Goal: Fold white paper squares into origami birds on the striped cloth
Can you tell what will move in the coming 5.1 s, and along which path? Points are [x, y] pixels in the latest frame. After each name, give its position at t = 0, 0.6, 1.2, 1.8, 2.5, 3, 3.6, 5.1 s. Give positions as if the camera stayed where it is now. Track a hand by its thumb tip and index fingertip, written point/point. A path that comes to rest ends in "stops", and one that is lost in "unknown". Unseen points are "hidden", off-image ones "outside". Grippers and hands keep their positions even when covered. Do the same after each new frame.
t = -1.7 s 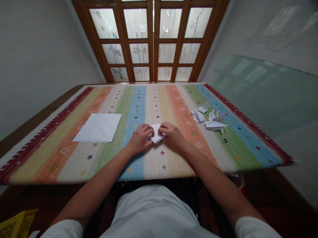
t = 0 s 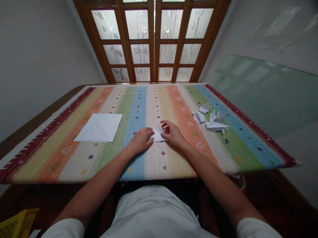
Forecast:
left hand: [152, 139]/[155, 136] [152, 139]/[155, 136] [153, 138]/[155, 137] [154, 145]/[155, 135] [158, 146]/[156, 132] [158, 142]/[153, 126] [158, 141]/[154, 127] [151, 130]/[154, 129]
right hand: [162, 135]/[159, 124] [161, 134]/[159, 123] [159, 137]/[157, 136] [162, 137]/[162, 133] [163, 130]/[162, 129] [161, 129]/[162, 122] [156, 133]/[156, 133] [157, 134]/[157, 132]

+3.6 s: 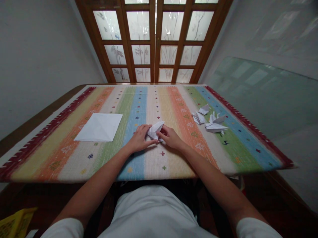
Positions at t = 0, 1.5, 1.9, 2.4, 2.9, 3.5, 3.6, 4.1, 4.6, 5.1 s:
white origami bird in progress: [155, 131] [156, 136] [155, 136] [159, 141] [157, 141] [156, 132] [154, 135] [157, 135] stops
left hand: [157, 141]/[154, 127] [151, 130]/[154, 129] [153, 135]/[156, 130] [154, 140]/[158, 135] [153, 141]/[156, 130] [147, 136]/[150, 138] [146, 138]/[150, 138] [156, 145]/[156, 132] [155, 146]/[157, 132] [158, 145]/[156, 126]
right hand: [156, 134]/[155, 133] [157, 135]/[157, 133] [158, 133]/[155, 135] [160, 136]/[160, 136] [159, 141]/[158, 133] [162, 139]/[161, 139] [160, 139]/[160, 142] [162, 132]/[160, 131] [164, 131]/[161, 129] [159, 131]/[160, 133]

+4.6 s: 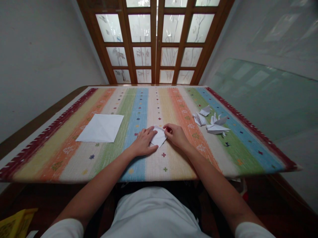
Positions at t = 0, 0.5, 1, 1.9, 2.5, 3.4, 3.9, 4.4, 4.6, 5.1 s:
left hand: [156, 147]/[158, 133] [159, 146]/[157, 127] [159, 141]/[157, 126] [151, 138]/[158, 128] [154, 134]/[158, 128] [153, 140]/[159, 132] [153, 141]/[157, 138] [152, 141]/[156, 133] [153, 135]/[150, 123] [150, 133]/[153, 128]
right hand: [165, 132]/[162, 131] [159, 132]/[161, 134] [158, 143]/[156, 129] [162, 132]/[161, 126] [159, 136]/[160, 134] [158, 135]/[155, 133] [161, 141]/[158, 136] [159, 140]/[158, 132] [161, 135]/[161, 125] [163, 133]/[159, 128]

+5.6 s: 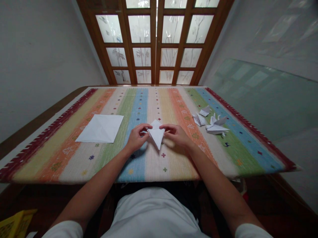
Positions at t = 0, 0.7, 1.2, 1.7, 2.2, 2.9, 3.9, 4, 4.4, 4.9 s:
left hand: [149, 134]/[152, 129] [149, 129]/[150, 130] [152, 132]/[154, 132] [154, 131]/[153, 136] [150, 130]/[149, 119] [152, 131]/[150, 129] [152, 139]/[153, 141] [152, 138]/[153, 140] [151, 138]/[154, 140] [150, 138]/[153, 137]

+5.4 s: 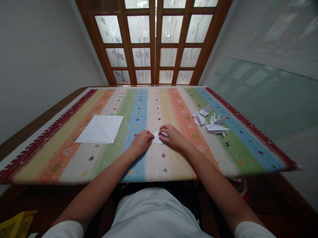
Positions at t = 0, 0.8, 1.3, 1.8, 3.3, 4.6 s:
left hand: [152, 138]/[155, 140] [153, 140]/[155, 141] [154, 142]/[155, 143] [154, 139]/[147, 140] [152, 139]/[153, 139] [152, 140]/[154, 142]

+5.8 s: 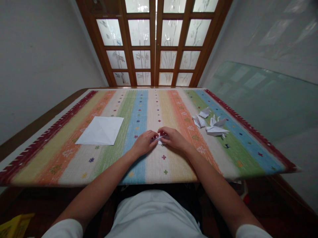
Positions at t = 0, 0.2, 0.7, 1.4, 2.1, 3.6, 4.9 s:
white origami bird in progress: [158, 139] [158, 138] [158, 131] [158, 132] [159, 132] [158, 132] [157, 136]
left hand: [156, 141]/[158, 139] [156, 140]/[157, 139] [155, 133]/[152, 131] [157, 136]/[156, 133] [157, 136]/[154, 132] [156, 134]/[155, 134] [156, 134]/[153, 133]
right hand: [161, 139]/[158, 136] [161, 137]/[159, 134] [159, 137]/[158, 131] [160, 135]/[160, 130] [160, 135]/[158, 135] [158, 132]/[158, 132] [157, 134]/[164, 129]

